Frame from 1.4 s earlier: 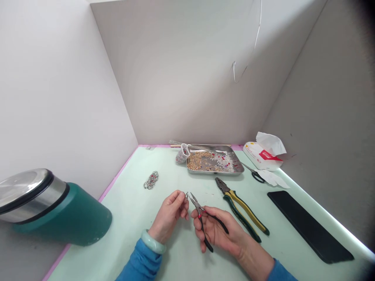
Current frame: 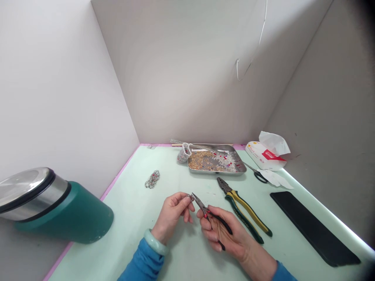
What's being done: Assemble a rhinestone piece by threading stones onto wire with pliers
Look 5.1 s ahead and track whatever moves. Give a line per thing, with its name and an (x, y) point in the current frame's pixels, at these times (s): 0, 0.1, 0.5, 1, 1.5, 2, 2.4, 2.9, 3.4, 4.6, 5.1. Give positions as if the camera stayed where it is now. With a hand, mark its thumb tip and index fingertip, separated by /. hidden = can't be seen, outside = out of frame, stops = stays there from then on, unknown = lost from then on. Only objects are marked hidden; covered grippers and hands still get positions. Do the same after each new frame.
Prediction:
small needle-nose pliers with black and red handles: (206, 211) (206, 211) (206, 213) (203, 209) (199, 208) stops
left hand: (191, 196)/(193, 204) (191, 197)/(193, 205) (191, 199)/(192, 208) (189, 195)/(191, 201) (189, 199)/(192, 203) (187, 194)/(189, 199) (187, 192)/(189, 205) (191, 198)/(193, 208) (191, 200)/(195, 205) (192, 196)/(193, 189) (192, 197)/(197, 195)
right hand: (207, 208)/(200, 215) (208, 208)/(199, 215) (208, 209)/(199, 218) (206, 206)/(197, 214) (200, 213)/(197, 217) (200, 210)/(192, 217) (204, 209)/(193, 215) (201, 209)/(193, 215) (201, 212)/(197, 220) (200, 209)/(192, 214) (198, 212)/(194, 218)

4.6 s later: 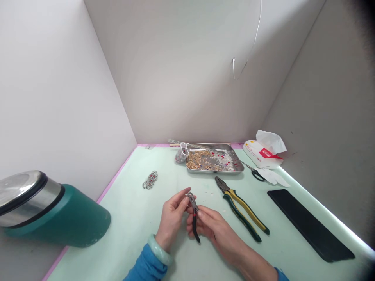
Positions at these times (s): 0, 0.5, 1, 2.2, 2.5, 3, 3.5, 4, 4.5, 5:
small rhinestone and wire piece: (190, 196) (191, 199) (193, 202) (195, 200) (193, 198) (191, 198) (190, 197) (194, 200) (195, 202) (196, 204)
left hand: (190, 196)/(191, 189) (189, 197)/(194, 195) (192, 205)/(195, 192) (197, 204)/(202, 209) (196, 203)/(198, 192) (192, 202)/(194, 195) (191, 201)/(193, 194) (195, 204)/(196, 197) (196, 206)/(199, 199) (197, 209)/(201, 201)
right hand: (198, 209)/(190, 214) (196, 212)/(192, 218) (201, 213)/(194, 214) (195, 213)/(196, 231) (194, 214)/(202, 228) (199, 213)/(204, 226) (197, 216)/(195, 223) (201, 213)/(200, 221) (200, 213)/(196, 216) (201, 213)/(198, 219)

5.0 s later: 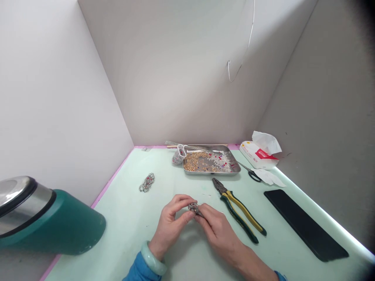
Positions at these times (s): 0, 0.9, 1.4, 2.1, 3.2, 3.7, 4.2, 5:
right hand: (198, 216)/(195, 222) (199, 218)/(197, 226) (196, 219)/(203, 231) (192, 221)/(196, 233) (195, 221)/(196, 230) (196, 218)/(192, 219) (195, 218)/(193, 222) (195, 220)/(192, 223)

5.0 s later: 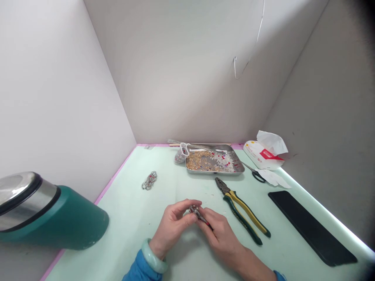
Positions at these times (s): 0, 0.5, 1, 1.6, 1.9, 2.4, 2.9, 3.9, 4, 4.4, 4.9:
small rhinestone and wire piece: (194, 209) (196, 212) (197, 212) (191, 206) (184, 199) (193, 207) (190, 203) (190, 202) (190, 202) (193, 204) (197, 203)
left hand: (197, 216)/(200, 205) (200, 219)/(202, 209) (200, 219)/(203, 204) (196, 210)/(201, 202) (188, 201)/(193, 195) (196, 211)/(202, 201) (187, 199)/(198, 199) (187, 199)/(198, 195) (187, 199)/(197, 194) (190, 201)/(200, 195) (197, 206)/(200, 202)
right hand: (198, 220)/(195, 223) (196, 223)/(198, 232) (196, 223)/(201, 235) (197, 223)/(202, 233) (195, 223)/(202, 236) (197, 227)/(198, 246) (193, 224)/(195, 240) (193, 219)/(197, 238) (193, 220)/(197, 238) (193, 220)/(197, 238) (197, 216)/(207, 231)

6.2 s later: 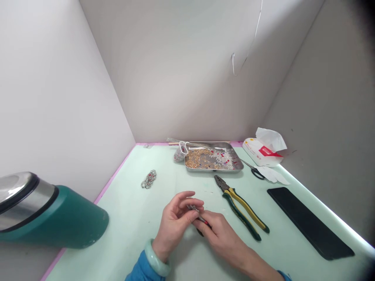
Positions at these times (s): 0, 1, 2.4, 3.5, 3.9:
left hand: (197, 210)/(194, 194) (196, 208)/(195, 200) (198, 210)/(197, 199) (197, 214)/(200, 201) (198, 218)/(200, 204)
right hand: (196, 217)/(192, 221) (200, 217)/(196, 220) (197, 213)/(200, 223) (199, 215)/(197, 218) (197, 219)/(197, 222)

